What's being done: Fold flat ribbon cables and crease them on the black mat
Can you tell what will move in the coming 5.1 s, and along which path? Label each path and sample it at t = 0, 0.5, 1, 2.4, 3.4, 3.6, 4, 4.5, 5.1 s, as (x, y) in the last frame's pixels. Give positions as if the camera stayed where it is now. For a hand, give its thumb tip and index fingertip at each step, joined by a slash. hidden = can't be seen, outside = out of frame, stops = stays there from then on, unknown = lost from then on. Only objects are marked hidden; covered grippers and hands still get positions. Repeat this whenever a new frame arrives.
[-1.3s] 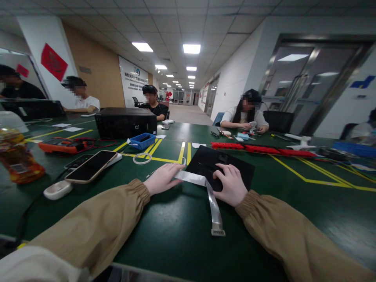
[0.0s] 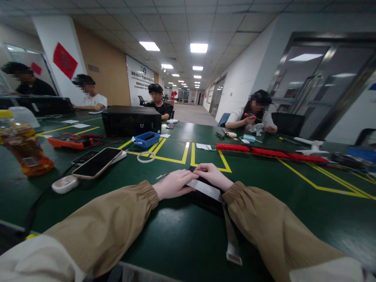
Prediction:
silver flat ribbon cable: (215, 193) (214, 195) (215, 197) (218, 204) stops
left hand: (194, 189)/(199, 178) (194, 189)/(198, 180) (195, 186)/(197, 185) (197, 196)/(196, 194) (195, 198)/(197, 199) (193, 201)/(197, 200) (193, 196)/(194, 196) (195, 199)/(193, 179) unknown
right hand: (194, 172)/(194, 174) (195, 171)/(194, 169) (197, 169)/(200, 169) (199, 174)/(199, 172) (199, 173)/(198, 171) (204, 175)/(198, 176) (207, 180)/(198, 179) (205, 180)/(199, 178) (221, 201)/(216, 174)

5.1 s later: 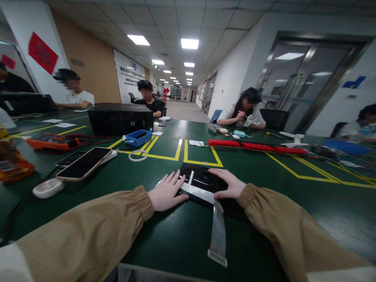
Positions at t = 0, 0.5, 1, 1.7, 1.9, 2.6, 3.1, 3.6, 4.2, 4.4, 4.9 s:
silver flat ribbon cable: (210, 200) (211, 200) (213, 200) (214, 198) (217, 191) (270, 172) (289, 177) stops
black mat: (209, 186) (209, 186) (210, 186) (210, 185) (216, 177) (278, 171) (308, 188) (309, 188) (318, 194) stops
right hand: (213, 194)/(208, 169) (211, 197)/(208, 170) (206, 185)/(205, 169) (207, 173)/(209, 173) (216, 168)/(216, 166) (286, 168)/(294, 170) (314, 182)/(322, 188) (322, 180)/(317, 181) (213, 179)/(206, 180) (201, 190)/(194, 191) (206, 187)/(199, 188)

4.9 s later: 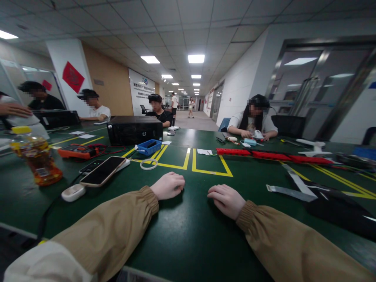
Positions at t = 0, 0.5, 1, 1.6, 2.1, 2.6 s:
left hand: (181, 187)/(181, 190) (179, 185)/(180, 188) stops

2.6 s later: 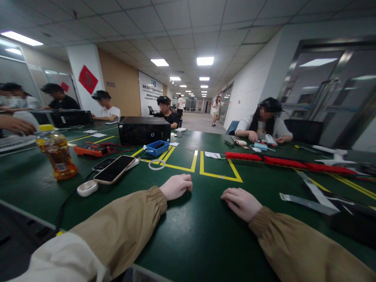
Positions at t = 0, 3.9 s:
left hand: (185, 186)/(190, 192) (187, 168)/(190, 173)

